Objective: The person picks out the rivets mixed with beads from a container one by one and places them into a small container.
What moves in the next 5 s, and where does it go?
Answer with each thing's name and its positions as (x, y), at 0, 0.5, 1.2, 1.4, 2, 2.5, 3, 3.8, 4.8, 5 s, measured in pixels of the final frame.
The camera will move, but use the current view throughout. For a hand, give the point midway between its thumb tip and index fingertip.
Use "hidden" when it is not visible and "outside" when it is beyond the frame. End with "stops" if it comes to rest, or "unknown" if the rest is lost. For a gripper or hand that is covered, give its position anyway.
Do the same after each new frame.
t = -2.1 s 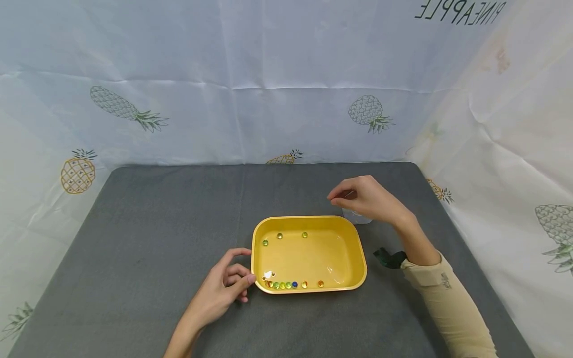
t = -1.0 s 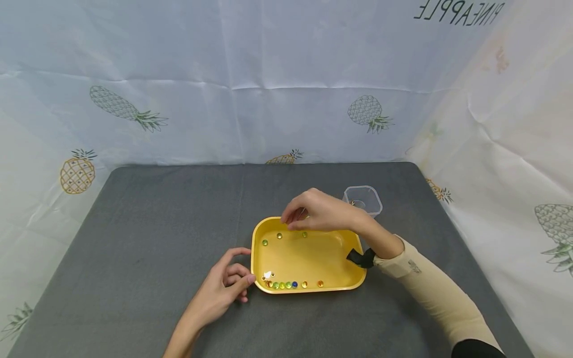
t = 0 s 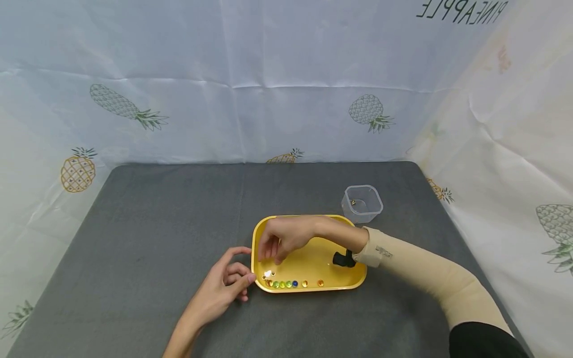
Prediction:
small metal rivet: (264, 278) (264, 278) hidden hidden hidden hidden (269, 265) (283, 237) (322, 207) (329, 202)
right hand: (267, 266) (267, 280) (265, 284) (264, 286) (264, 286) (264, 278) (268, 268) (283, 241) (327, 212) (334, 208)

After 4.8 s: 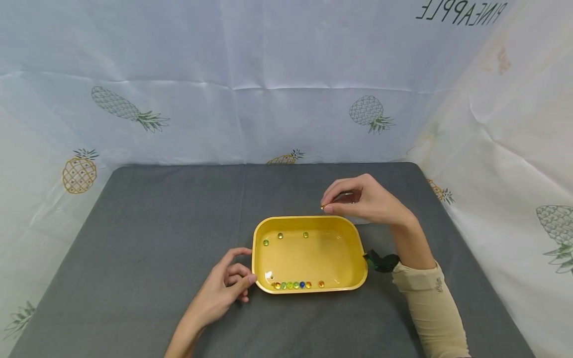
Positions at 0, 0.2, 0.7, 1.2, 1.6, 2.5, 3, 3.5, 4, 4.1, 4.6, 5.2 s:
small metal rivet: (322, 208) (329, 203) (340, 197) (353, 191) (356, 190) (360, 193) (360, 194) (359, 196) (358, 196) (358, 196) hidden hidden
right hand: (327, 212) (335, 208) (347, 201) (358, 194) (361, 192) (363, 195) (363, 196) (362, 197) (362, 198) (362, 198) (361, 197) (344, 201)

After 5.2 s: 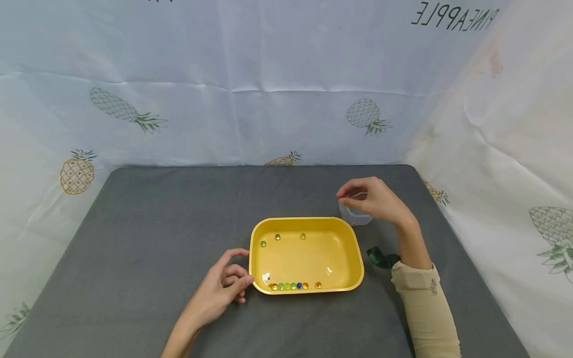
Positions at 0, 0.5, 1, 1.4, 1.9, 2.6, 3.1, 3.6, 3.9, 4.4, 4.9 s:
small metal rivet: (269, 278) (269, 278) (269, 278) (269, 278) (269, 278) (269, 278) (269, 279) (269, 276) (268, 272) (271, 256) (280, 242)
right hand: (341, 202) (314, 216) (291, 232) (278, 245) (272, 267) (269, 284) (269, 285) (269, 278) (268, 272) (271, 259) (279, 245)

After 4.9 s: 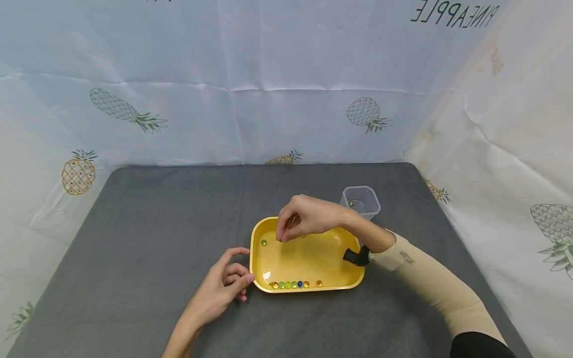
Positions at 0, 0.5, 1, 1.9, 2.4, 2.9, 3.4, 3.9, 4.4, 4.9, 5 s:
small metal rivet: (280, 241) (299, 220) (328, 205) (360, 200) (361, 200) hidden hidden hidden hidden hidden hidden
right hand: (280, 244) (301, 222) (332, 208) (363, 201) (365, 201) (365, 201) (364, 200) (356, 200) (335, 207) (311, 218) (305, 222)

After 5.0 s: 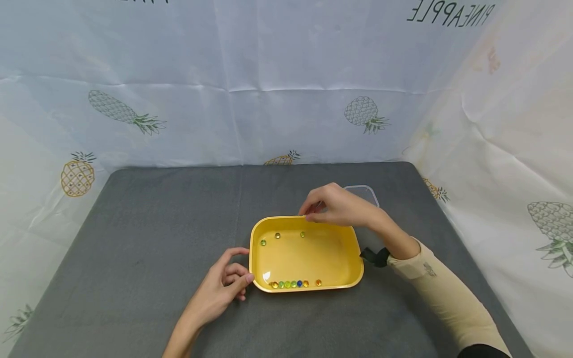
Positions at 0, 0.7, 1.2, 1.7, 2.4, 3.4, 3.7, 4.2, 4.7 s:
right hand: (304, 221) (272, 247) (264, 257) (265, 270) (266, 282) (269, 290) (271, 291) (271, 291) (270, 275)

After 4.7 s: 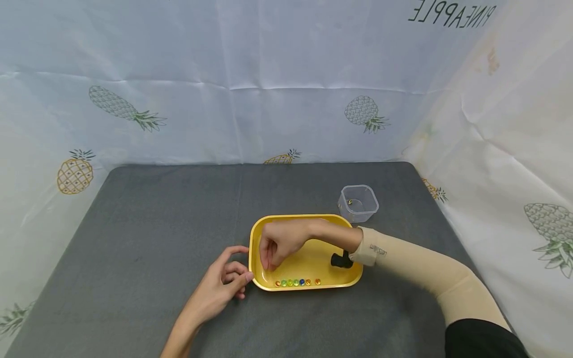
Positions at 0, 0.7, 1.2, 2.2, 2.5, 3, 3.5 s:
small metal rivet: (268, 271) (279, 243) (295, 222) (339, 198) (351, 196) (357, 196) (359, 197)
right hand: (268, 273) (278, 246) (296, 226) (344, 201) (357, 199) (361, 199) (362, 199)

